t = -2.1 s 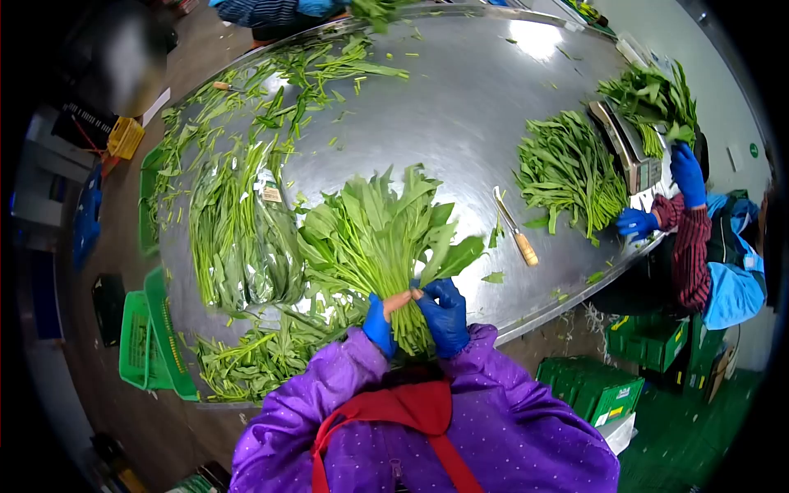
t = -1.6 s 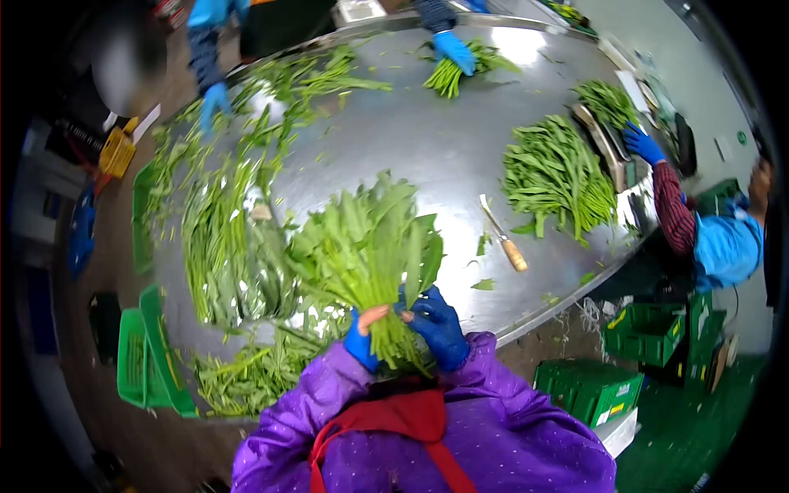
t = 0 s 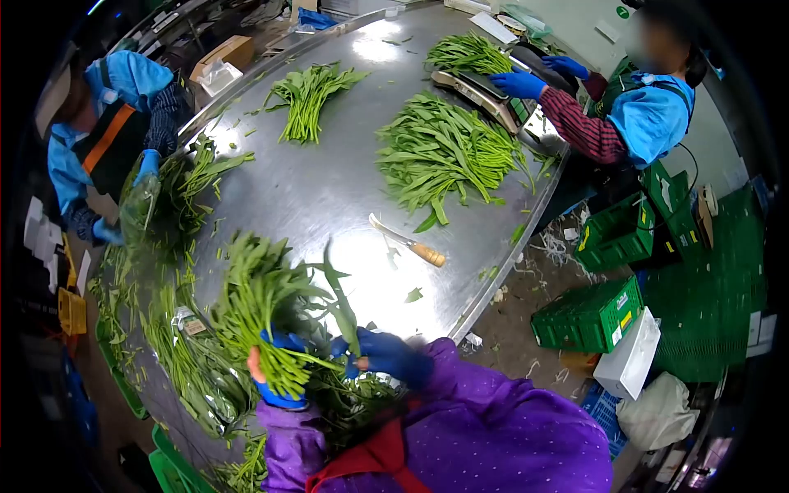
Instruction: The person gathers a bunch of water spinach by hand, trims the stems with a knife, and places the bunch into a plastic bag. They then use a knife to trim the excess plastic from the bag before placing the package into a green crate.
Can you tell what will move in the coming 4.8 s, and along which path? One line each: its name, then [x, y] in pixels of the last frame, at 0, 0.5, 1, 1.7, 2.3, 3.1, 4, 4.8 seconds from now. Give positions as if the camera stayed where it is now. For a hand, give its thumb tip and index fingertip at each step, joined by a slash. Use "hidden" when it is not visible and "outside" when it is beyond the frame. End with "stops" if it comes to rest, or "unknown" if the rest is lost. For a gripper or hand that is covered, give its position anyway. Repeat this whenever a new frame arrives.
bunch of water spinach: [269, 314] [260, 303] [321, 297] [421, 237] [432, 202] [285, 223] [310, 211] [303, 208]
left hand: [247, 348]/[265, 327] [283, 354]/[300, 336] [359, 367]/[355, 354] [458, 287]/[467, 284] [501, 276]/[504, 255] [356, 287]/[362, 279] [347, 245]/[363, 238] [344, 236]/[356, 223]
right hand: [356, 366]/[338, 355] [342, 383]/[334, 382] [332, 368]/[327, 335] [446, 279]/[440, 267] [481, 255]/[469, 228] [370, 258]/[356, 212] [472, 188]/[480, 156] [340, 226]/[343, 213]

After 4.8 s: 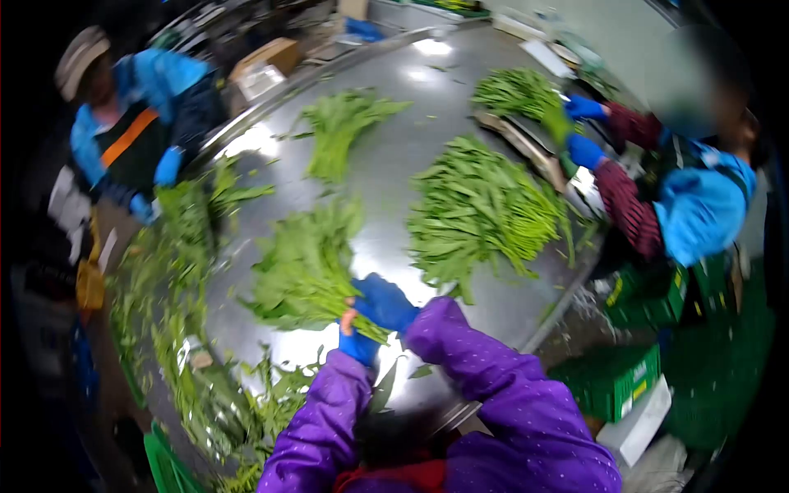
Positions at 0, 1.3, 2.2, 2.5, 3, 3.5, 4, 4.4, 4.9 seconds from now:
bunch of water spinach: [314, 274] [318, 239] [323, 243] [321, 241] [318, 246] [362, 302] [446, 341] [448, 342] [446, 333]
left hand: [355, 310]/[371, 294] [370, 249]/[384, 244] [365, 266]/[375, 262] [351, 271]/[361, 269] [347, 264]/[361, 259] [435, 372]/[436, 353] [494, 387]/[502, 391] [479, 381]/[488, 384] [498, 375]/[499, 367]
right hand: [351, 302]/[357, 284] [504, 258]/[494, 231] [447, 292]/[451, 268] [380, 242]/[392, 216] [340, 253]/[353, 264] [449, 361]/[440, 325] [502, 364]/[503, 347] [497, 385]/[512, 346] [501, 372]/[507, 342]

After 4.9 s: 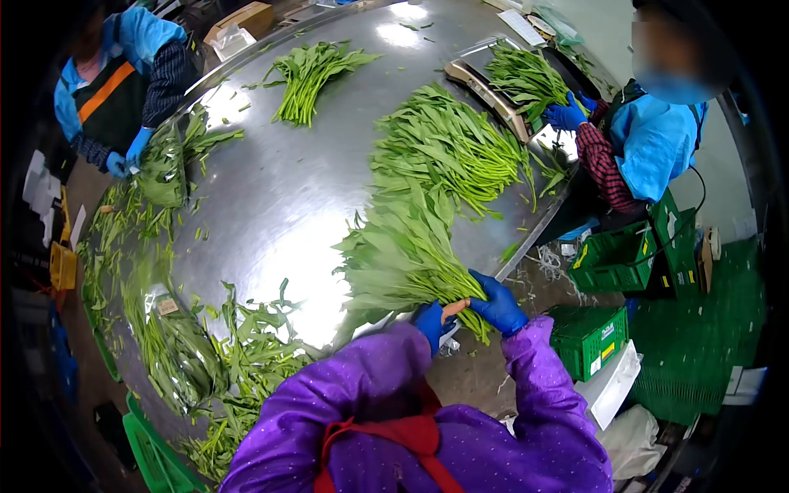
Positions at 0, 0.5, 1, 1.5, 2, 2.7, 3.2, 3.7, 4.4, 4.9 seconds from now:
bunch of water spinach: [409, 265] [415, 254] [413, 255] [404, 253] stops
left hand: [463, 301]/[464, 295] [436, 302]/[443, 294] [439, 298]/[451, 300] [426, 319]/[429, 311] [388, 329]/[391, 317] [445, 313]/[461, 274] [449, 338]/[467, 306] [441, 343]/[454, 312] [430, 326]/[439, 295] [437, 282]/[440, 247]
right hand: [467, 302]/[471, 271] [469, 285]/[469, 268] [466, 286]/[470, 266] [461, 301]/[462, 267] [485, 251]/[486, 234] [465, 200]/[468, 192] [479, 176]/[480, 177] [432, 187]/[428, 189] [470, 192]/[474, 179] [473, 154]/[474, 157]

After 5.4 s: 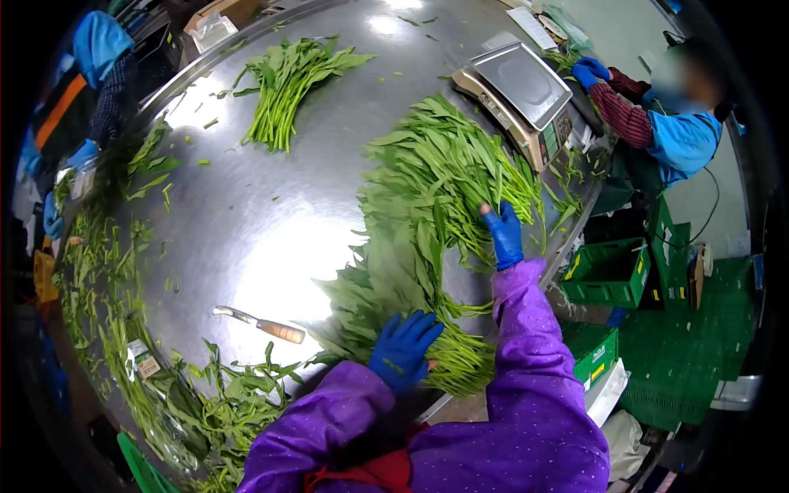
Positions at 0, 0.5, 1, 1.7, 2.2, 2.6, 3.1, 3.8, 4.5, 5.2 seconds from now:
bunch of water spinach: [401, 302] [401, 302] [401, 302] [401, 302] [401, 302] [401, 302] [401, 302] [401, 302] [401, 302] [423, 302]
small handful of leafy stalks: [475, 191] [488, 203] [489, 192] [341, 318] [186, 435] outside hidden hidden hidden hidden
right hand: [484, 206]/[485, 202] [476, 223]/[479, 218] [515, 211]/[507, 208] [387, 351]/[384, 314] [279, 424]/[264, 404] [250, 446]/[247, 437] [227, 471]/[227, 465] [361, 421]/[374, 401] [459, 311]/[467, 310] [480, 342]/[493, 320]

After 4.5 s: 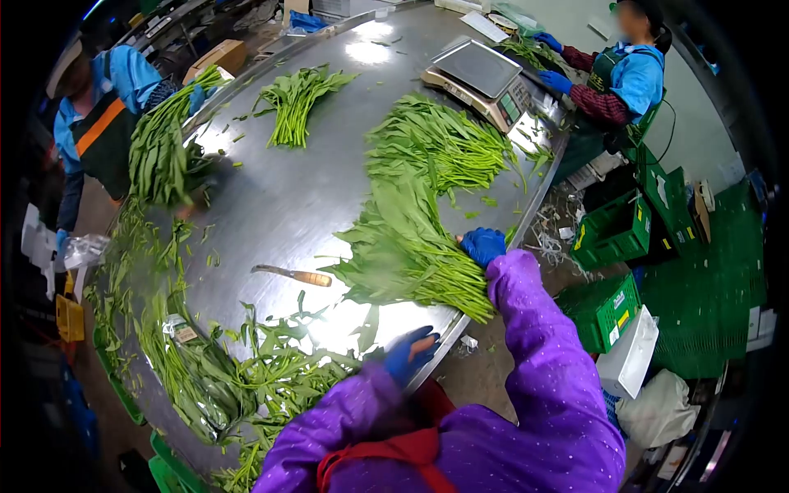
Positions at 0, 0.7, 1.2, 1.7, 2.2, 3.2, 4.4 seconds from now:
bunch of water spinach: [407, 259] [425, 230] [422, 237] stops
clear plastic bag of water spinach: [170, 364] [170, 364] [170, 364] [170, 364] [175, 375] [125, 353] [238, 376]
labelled plastic bag of water spinach: [203, 373] [203, 373] [203, 373] [203, 373] [182, 354] [154, 364] [154, 364]
left hand: [428, 336]/[433, 330] [482, 268]/[479, 248] [376, 337]/[383, 325] [233, 452]/[238, 435] [192, 428]/[193, 411] [116, 400]/[119, 401] [169, 368]/[176, 357]
right hand: [458, 238]/[468, 243] [473, 235]/[482, 225] [485, 199]/[484, 186] [190, 352]/[194, 345] [196, 363]/[205, 344] [259, 335]/[261, 339] [253, 374]/[252, 369]

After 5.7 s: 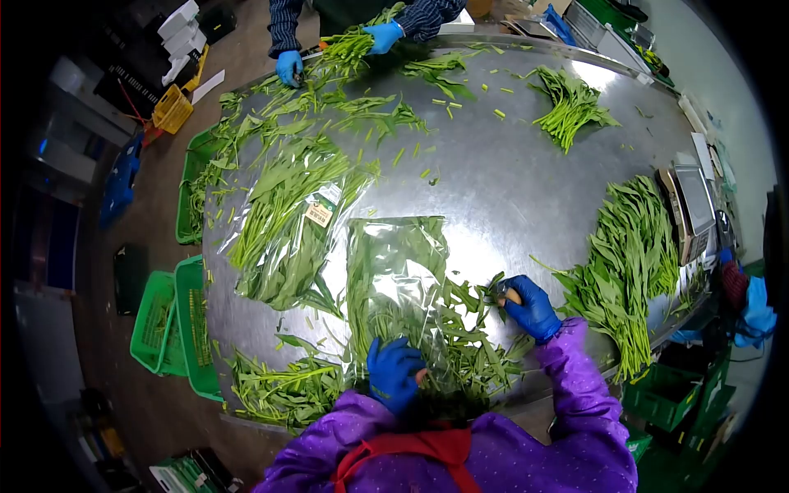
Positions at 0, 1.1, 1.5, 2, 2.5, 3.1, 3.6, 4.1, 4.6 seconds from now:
wooden-handled knife: [505, 293] [481, 346] [461, 346] [457, 346] [449, 347] [451, 347] [440, 357] [424, 301] [437, 276]
left hand: [426, 375]/[422, 364] [416, 370]/[414, 365] [411, 370]/[408, 367] [411, 371]/[410, 366] [410, 371]/[406, 365] [398, 378]/[394, 368] [385, 380]/[384, 378] [384, 387]/[382, 381] [388, 397]/[387, 390]
right hand: [502, 301]/[504, 288] [506, 347]/[498, 335] [487, 340]/[482, 333] [481, 341]/[478, 334] [475, 345]/[473, 339] [479, 347]/[472, 332] [467, 353]/[459, 342] [454, 303]/[448, 290] [465, 278]/[461, 264]

